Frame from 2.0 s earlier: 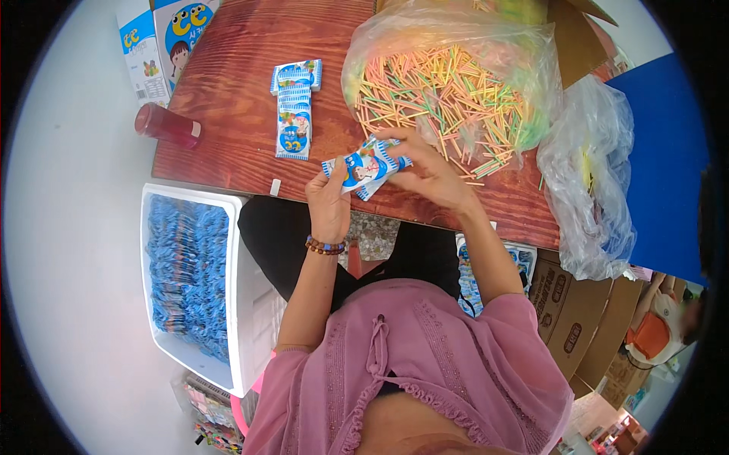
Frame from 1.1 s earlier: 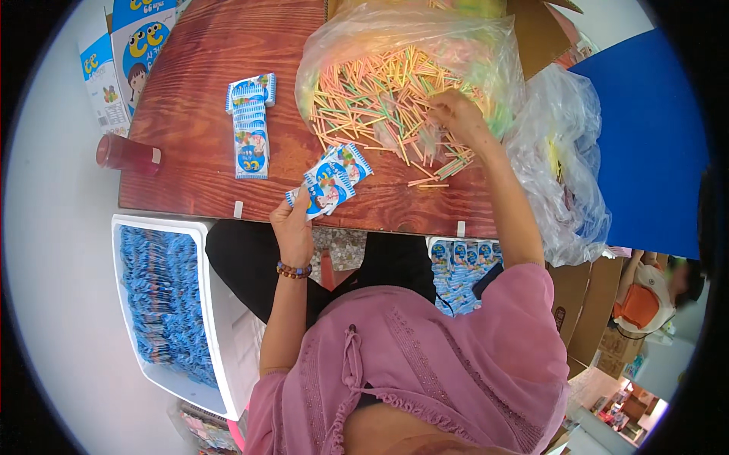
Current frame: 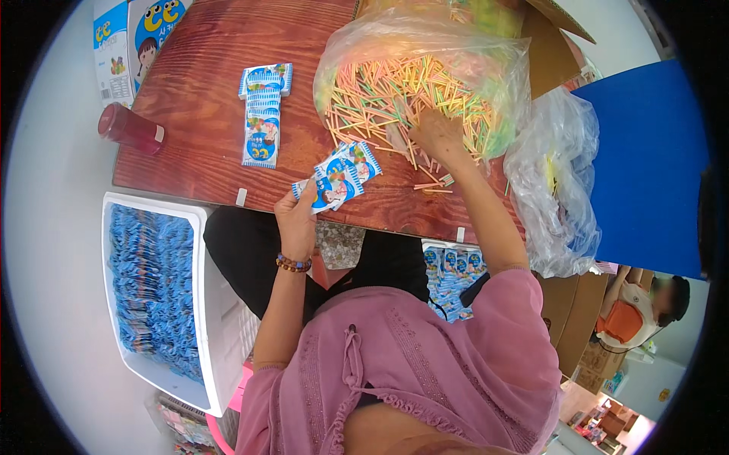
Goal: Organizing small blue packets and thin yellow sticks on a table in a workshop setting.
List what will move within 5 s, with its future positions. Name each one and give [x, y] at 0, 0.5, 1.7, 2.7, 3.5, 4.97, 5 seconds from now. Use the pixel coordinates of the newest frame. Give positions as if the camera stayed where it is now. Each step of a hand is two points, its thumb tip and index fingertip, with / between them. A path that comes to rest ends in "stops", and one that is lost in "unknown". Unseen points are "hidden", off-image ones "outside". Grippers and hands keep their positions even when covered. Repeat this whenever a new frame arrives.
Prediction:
small blue and white packet: [329, 188] [330, 188] [331, 188] [323, 186] [322, 172] [311, 179] [312, 179]
bunch of thin pastel sticks: hidden hidden [432, 91] [416, 115] [372, 138] hidden hidden
left hand: [308, 184]/[318, 180] [310, 184]/[318, 180] [311, 185]/[318, 180] [304, 183]/[314, 179] [299, 163]/[320, 163] [291, 176]/[308, 171] [292, 176]/[309, 171]
right hand: [416, 129]/[428, 122] [428, 109]/[434, 105] [429, 104]/[434, 103] [417, 111]/[415, 104] [389, 126]/[387, 116] [420, 123]/[420, 116] [419, 122]/[419, 116]

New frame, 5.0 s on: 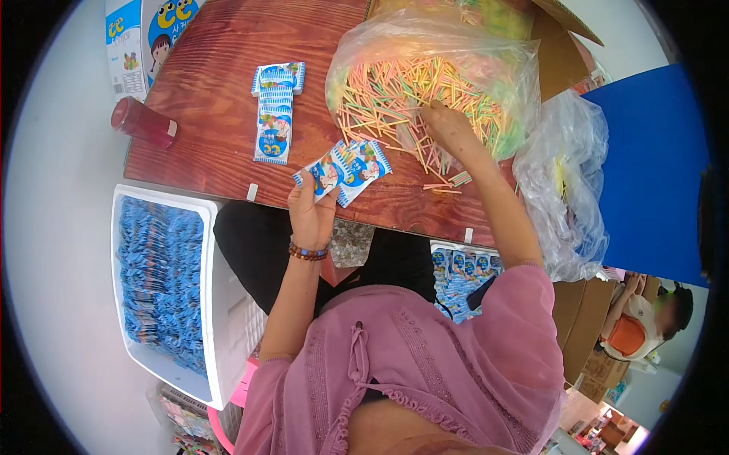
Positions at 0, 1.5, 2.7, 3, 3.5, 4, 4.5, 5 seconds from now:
small blue and white packet: [323, 176] [311, 168] [278, 142] [276, 149] stops
small blue and white packet: [362, 171] [362, 171] [362, 171] [362, 171] [353, 166] [350, 163] [344, 169] [340, 178]
left hand: [303, 173]/[320, 168] [294, 168]/[310, 156] [270, 163]/[253, 155] [290, 164]/[269, 153] [339, 169]/[326, 159] [331, 166]/[324, 166] [332, 173]/[335, 170] [329, 177]/[331, 173]
right hand: [431, 123]/[431, 117] [352, 160]/[338, 140] [284, 125]/[288, 122] [322, 115]/[327, 108] [373, 152]/[376, 134] [374, 143]/[378, 136] [364, 165]/[359, 160] [361, 175]/[358, 171]

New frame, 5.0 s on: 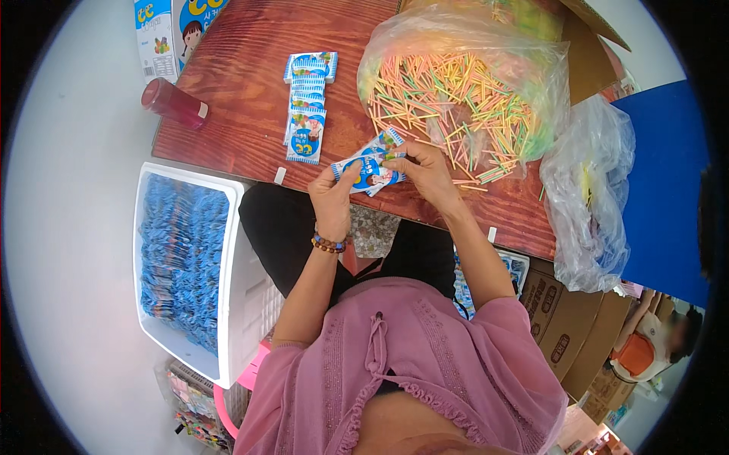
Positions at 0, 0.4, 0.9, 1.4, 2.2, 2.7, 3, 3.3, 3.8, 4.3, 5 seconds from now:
small blue and white packet: [367, 167] [370, 168] [363, 170] [371, 174] [344, 179] [345, 179] [345, 179] [345, 178] [344, 178] [352, 166] [381, 151]
bunch of thin pastel sticks: hidden hidden hidden hidden hidden hidden [496, 81] [501, 101] [495, 106] [507, 109] [444, 114]
left hand: [356, 166]/[358, 162] [358, 165]/[362, 161] [342, 162]/[353, 162] [347, 166]/[360, 165] [332, 171]/[344, 172] [331, 171]/[344, 172] [330, 171]/[343, 172] [331, 172]/[342, 171] [330, 171]/[340, 173] [334, 165]/[347, 168] [359, 143]/[372, 150]
right hand: [388, 165]/[385, 161] [385, 164]/[382, 160] [393, 181]/[391, 155] [382, 192]/[375, 174] [475, 79]/[483, 72] [480, 78]/[481, 70] [488, 89]/[487, 83] [492, 98]/[492, 91] [488, 106]/[489, 99] [511, 96]/[506, 92] [464, 103]/[455, 96]

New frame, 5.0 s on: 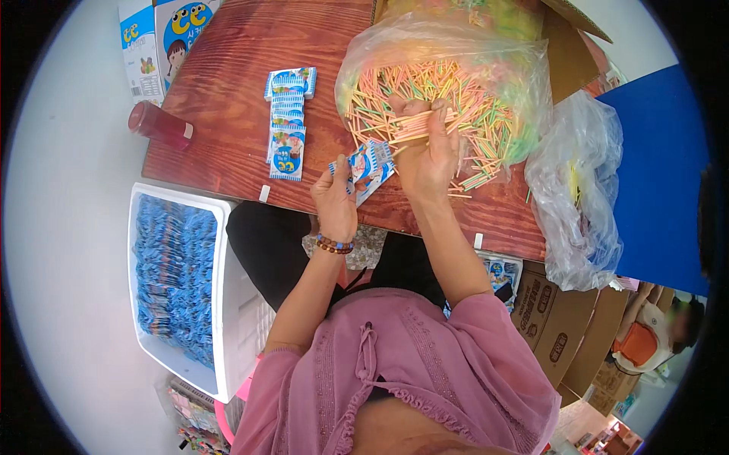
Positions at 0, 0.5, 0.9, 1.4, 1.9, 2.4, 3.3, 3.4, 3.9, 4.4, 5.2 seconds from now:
small blue and white packet: [361, 165] [367, 156] [365, 158] [356, 155] [299, 163] [327, 176] [325, 179] [329, 175] [328, 176] [324, 179] [284, 162]
bunch of thin pastel sticks: [419, 125] [410, 136] [388, 136] hidden hidden hidden hidden hidden hidden hidden hidden
left hand: [339, 158]/[353, 164] [346, 152]/[361, 154] [343, 152]/[358, 151] [330, 157]/[349, 153] [290, 173]/[305, 171] [303, 177]/[320, 170] [313, 178]/[327, 165] [309, 178]/[322, 165] [315, 178]/[323, 164] [312, 179]/[317, 167] [295, 174]/[273, 161]
right hand: [439, 112]/[430, 106] [429, 121]/[415, 117] [401, 127]/[386, 119] [419, 112]/[398, 109] [440, 121]/[440, 116] [363, 154]/[358, 150] [335, 164]/[326, 152] [337, 164]/[326, 145] [344, 167]/[337, 160] [345, 161]/[342, 156] [297, 144]/[298, 147]

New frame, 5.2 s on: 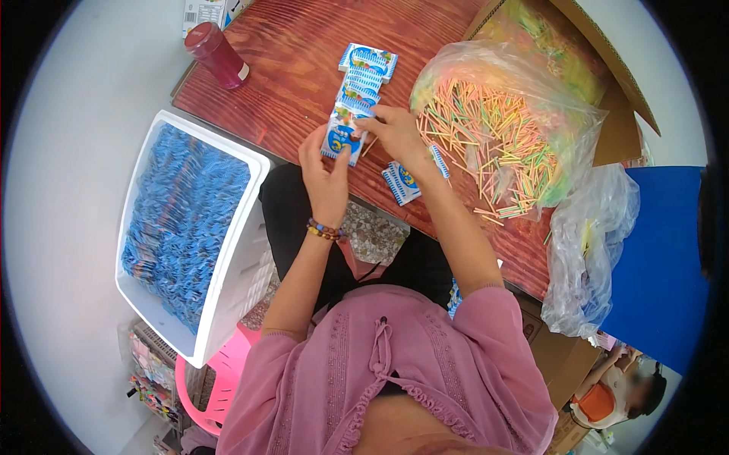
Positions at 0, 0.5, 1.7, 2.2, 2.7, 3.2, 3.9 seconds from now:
small blue and white packet: [409, 179] [409, 179] [405, 160] [446, 223] [452, 218] [455, 211] [451, 197]
left hand: [350, 152]/[330, 132] [358, 158]/[345, 132] [398, 157]/[386, 153] [454, 226]/[446, 217] [454, 214]/[451, 206] [457, 205]/[454, 200] [445, 183]/[450, 184]
right hand: [362, 123]/[359, 126] [383, 141]/[381, 133] [481, 205]/[480, 198] [475, 220]/[474, 202] [472, 217]/[467, 217] [471, 213]/[467, 210] [489, 213]/[487, 205]

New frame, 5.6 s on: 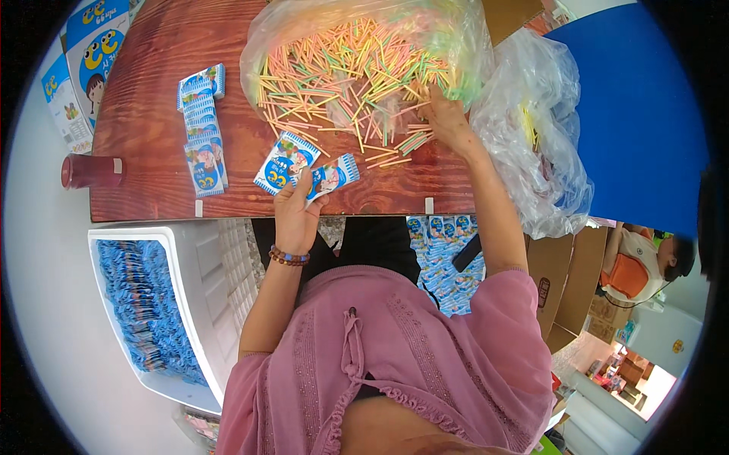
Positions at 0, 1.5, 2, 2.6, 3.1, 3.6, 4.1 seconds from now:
small blue and white packet: [328, 177] [326, 157] [322, 152] [324, 154] [322, 157] [324, 156] [317, 159]
a few thin pastel sticks: hidden hidden hidden hidden hidden [418, 112] [348, 136]
left hand: [302, 171]/[311, 171] [303, 152]/[316, 146] [297, 150]/[309, 144] [298, 154]/[310, 148] [297, 157]/[309, 149] [297, 157]/[308, 147] [290, 157]/[309, 144]
right hand: [425, 107]/[428, 99] [384, 123]/[371, 108] [363, 135]/[352, 112] [422, 128]/[423, 121] [426, 129]/[426, 126] [422, 123]/[422, 119] [357, 136]/[353, 126]

